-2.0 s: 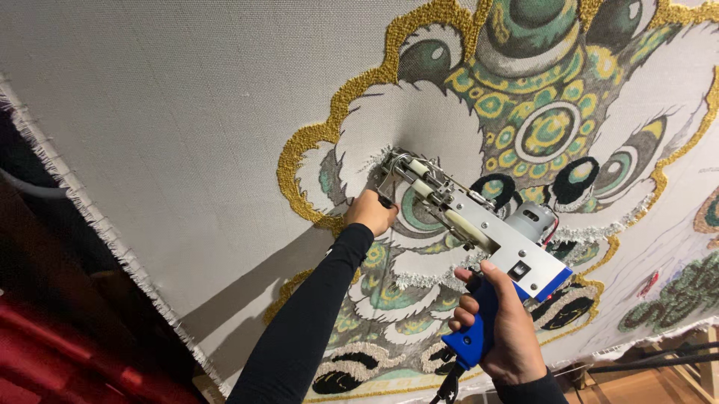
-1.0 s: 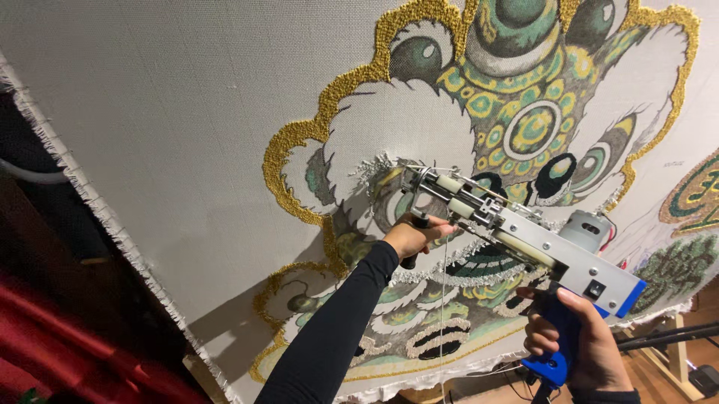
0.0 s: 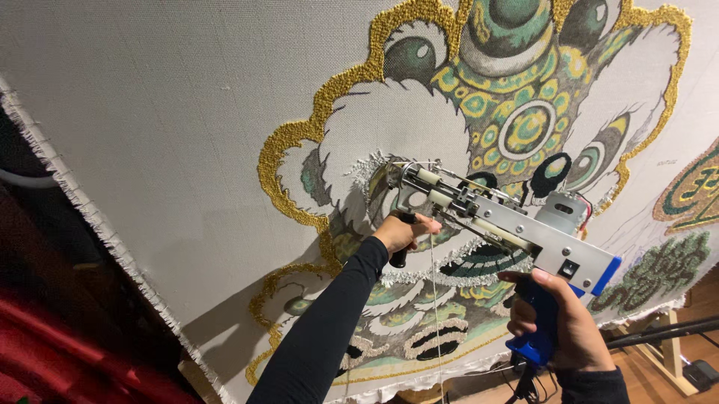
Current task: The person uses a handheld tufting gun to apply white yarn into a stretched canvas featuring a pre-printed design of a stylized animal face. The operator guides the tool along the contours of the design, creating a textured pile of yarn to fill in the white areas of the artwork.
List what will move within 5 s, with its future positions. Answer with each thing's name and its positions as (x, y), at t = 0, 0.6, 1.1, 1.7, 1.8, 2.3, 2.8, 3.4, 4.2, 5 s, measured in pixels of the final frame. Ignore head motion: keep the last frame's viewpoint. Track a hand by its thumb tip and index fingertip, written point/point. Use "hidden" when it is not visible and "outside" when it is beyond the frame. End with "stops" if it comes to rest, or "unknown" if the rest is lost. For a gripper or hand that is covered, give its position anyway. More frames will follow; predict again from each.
tufting gun with blue handle: (520, 232) (480, 211) (476, 212) (486, 204) (499, 204) (564, 227) (551, 252) (546, 266) (538, 236) (521, 224)
left hand: (434, 225)/(437, 226) (402, 202)/(382, 215) (392, 193)/(381, 204) (397, 187)/(378, 201) (412, 190)/(400, 202) (456, 216)/(457, 220) (450, 236)/(448, 235) (450, 248)/(451, 243) (443, 229)/(436, 228) (434, 218)/(431, 218)
right hand: (538, 273)/(499, 277) (474, 256)/(476, 259) (468, 259)/(471, 264) (475, 248)/(481, 263) (494, 252)/(490, 252) (589, 276)/(544, 272) (571, 296)/(530, 298) (567, 312)/(529, 312) (556, 277)/(523, 282) (537, 264)/(515, 274)

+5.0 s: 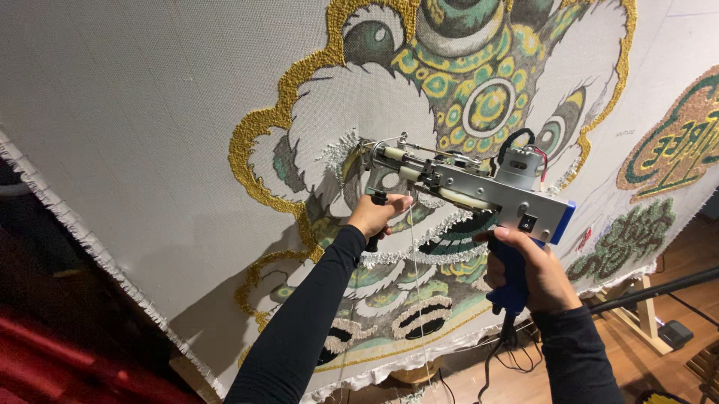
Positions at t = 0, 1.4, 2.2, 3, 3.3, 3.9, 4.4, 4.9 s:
tufting gun with blue handle: (489, 196) (454, 176) (522, 190) (498, 202) (489, 196) (444, 188) (448, 186) (456, 171)
left hand: (410, 199)/(407, 200) (378, 161)/(371, 178) (425, 190)/(423, 192) (415, 203)/(414, 212) (410, 198)/(409, 204) (376, 178)/(374, 187) (378, 172)/(376, 183) (382, 156)/(379, 169)
right hand: (503, 231)/(484, 243) (450, 210)/(445, 223) (539, 237)/(500, 237) (512, 240)/(483, 246) (502, 235)/(480, 244) (441, 222)/(438, 231) (445, 218)/(441, 229) (452, 202)/(445, 218)

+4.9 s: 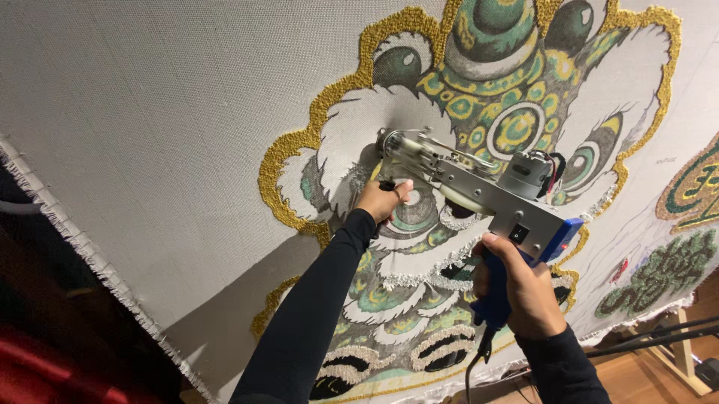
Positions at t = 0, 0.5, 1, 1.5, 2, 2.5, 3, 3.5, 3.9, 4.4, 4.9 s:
tufting gun with blue handle: (490, 202) (526, 205) (563, 224) (543, 235) (535, 226) (498, 209) (494, 198) (512, 196) (554, 213) (542, 230) (534, 219)
left hand: (410, 182)/(405, 194) (436, 195)/(436, 192) (454, 210)/(456, 214) (449, 225)/(448, 225) (443, 222)/(442, 222) (420, 205)/(417, 211) (412, 184)/(405, 202) (430, 188)/(425, 183) (453, 205)/(455, 209) (442, 227)/(446, 229) (436, 221)/(438, 227)
right hand: (490, 237)/(481, 254) (539, 248)/(522, 267) (586, 275)/(537, 269) (563, 278)/(523, 278) (552, 268)/(515, 273) (505, 252)/(490, 260) (496, 236)/(484, 252) (521, 236)/(493, 245) (578, 262)/(533, 260) (562, 275)/(523, 278) (552, 262)/(515, 268)

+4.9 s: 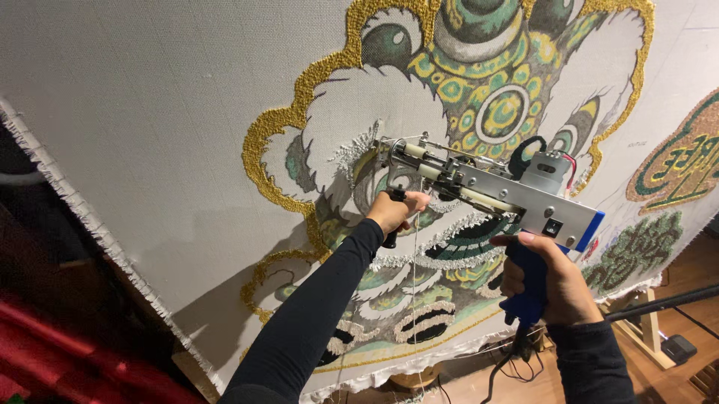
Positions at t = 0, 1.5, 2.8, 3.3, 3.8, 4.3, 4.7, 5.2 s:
tufting gun with blue handle: (510, 198) (499, 180) (515, 207) (472, 187) (474, 178) (488, 171) (535, 192) (524, 207)
left hand: (419, 201)/(421, 207) (415, 178)/(414, 166) (430, 204)/(430, 201) (402, 183)/(399, 186) (397, 167)/(389, 184) (415, 166)/(411, 163) (438, 180)/(443, 184) (435, 201)/(436, 201)
right hand: (524, 236)/(491, 243) (510, 222)/(486, 236) (531, 247)/(495, 251) (475, 227)/(464, 236) (473, 214)/(459, 230) (491, 210)/(466, 219) (550, 230)/(535, 260) (542, 249)/(503, 251)

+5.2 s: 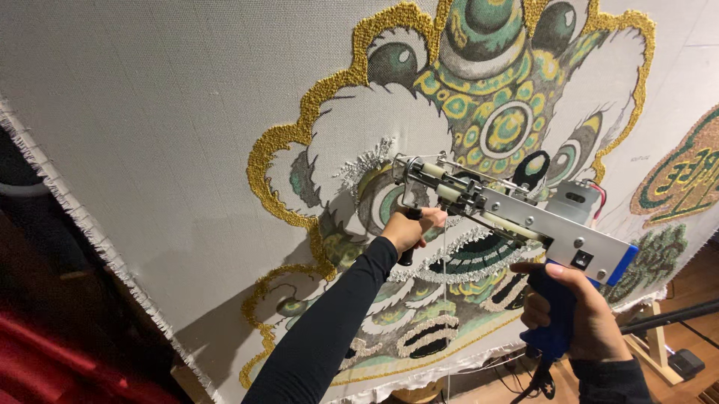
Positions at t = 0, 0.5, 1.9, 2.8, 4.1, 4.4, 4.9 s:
tufting gun with blue handle: (532, 223) (519, 221) (500, 188) (546, 228) (550, 250) stops
left hand: (442, 216)/(442, 215) (432, 217)/(435, 211) (420, 181)/(418, 184) (433, 211)/(422, 229) (383, 162)/(376, 162) (387, 180)/(382, 184) (380, 173)/(376, 175)
right hand: (553, 268)/(512, 269) (537, 263)/(499, 266) (505, 225)/(474, 239) (568, 274)/(524, 273) (566, 297)/(525, 294) stops

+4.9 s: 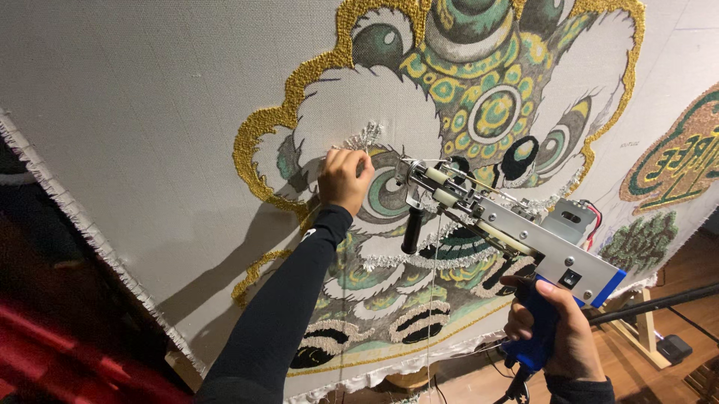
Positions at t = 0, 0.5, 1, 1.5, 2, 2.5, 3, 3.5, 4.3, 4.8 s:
tufting gun with blue handle: (528, 239) (528, 242) (529, 243) (519, 236) (530, 239) (528, 239) (519, 229) (506, 215) (462, 197) (465, 186)
left hand: (367, 159)/(363, 162) (370, 147)/(364, 145) (372, 168)/(367, 172) (423, 227)/(417, 212) (428, 233)/(429, 232) (429, 233)/(431, 236) (427, 217)/(426, 223) (417, 206)/(421, 211) (389, 184)/(373, 201) (387, 177)/(363, 186)
right hand: (544, 285)/(507, 282) (545, 289)/(508, 288) (543, 291)/(510, 292) (543, 283)/(500, 284) (555, 275)/(524, 294) (553, 280)/(521, 294) (535, 268)/(515, 288) (518, 252)/(484, 261) (461, 232)/(448, 242) (465, 221)/(439, 234)

